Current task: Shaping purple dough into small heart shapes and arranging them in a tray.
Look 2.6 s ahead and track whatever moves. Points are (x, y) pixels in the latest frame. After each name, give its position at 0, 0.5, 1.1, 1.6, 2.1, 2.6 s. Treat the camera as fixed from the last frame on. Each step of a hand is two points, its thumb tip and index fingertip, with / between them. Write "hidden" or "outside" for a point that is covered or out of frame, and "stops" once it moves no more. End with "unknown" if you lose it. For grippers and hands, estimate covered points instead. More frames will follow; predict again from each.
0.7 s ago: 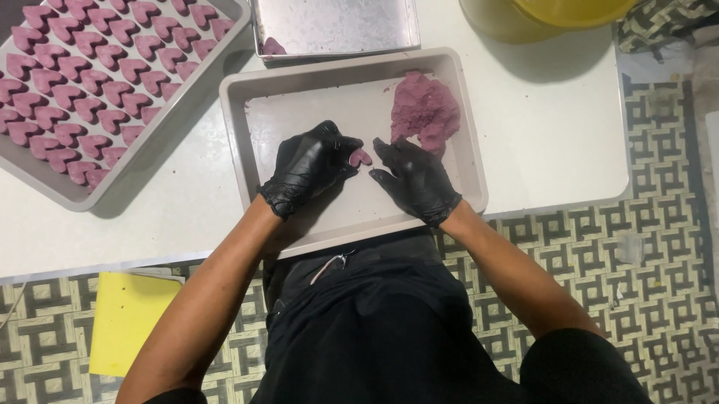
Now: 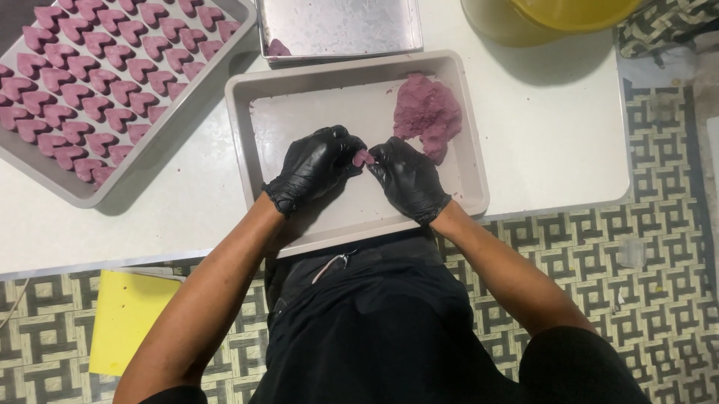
left hand: (358, 167)/(358, 159) (365, 165)/(358, 160) (352, 126)/(345, 103) (337, 113)/(323, 97) stops
right hand: (372, 160)/(374, 150) (365, 165)/(368, 157) (374, 147)/(374, 117) (365, 156)/(350, 132) (366, 158)/(351, 136) (363, 175)/(338, 136)

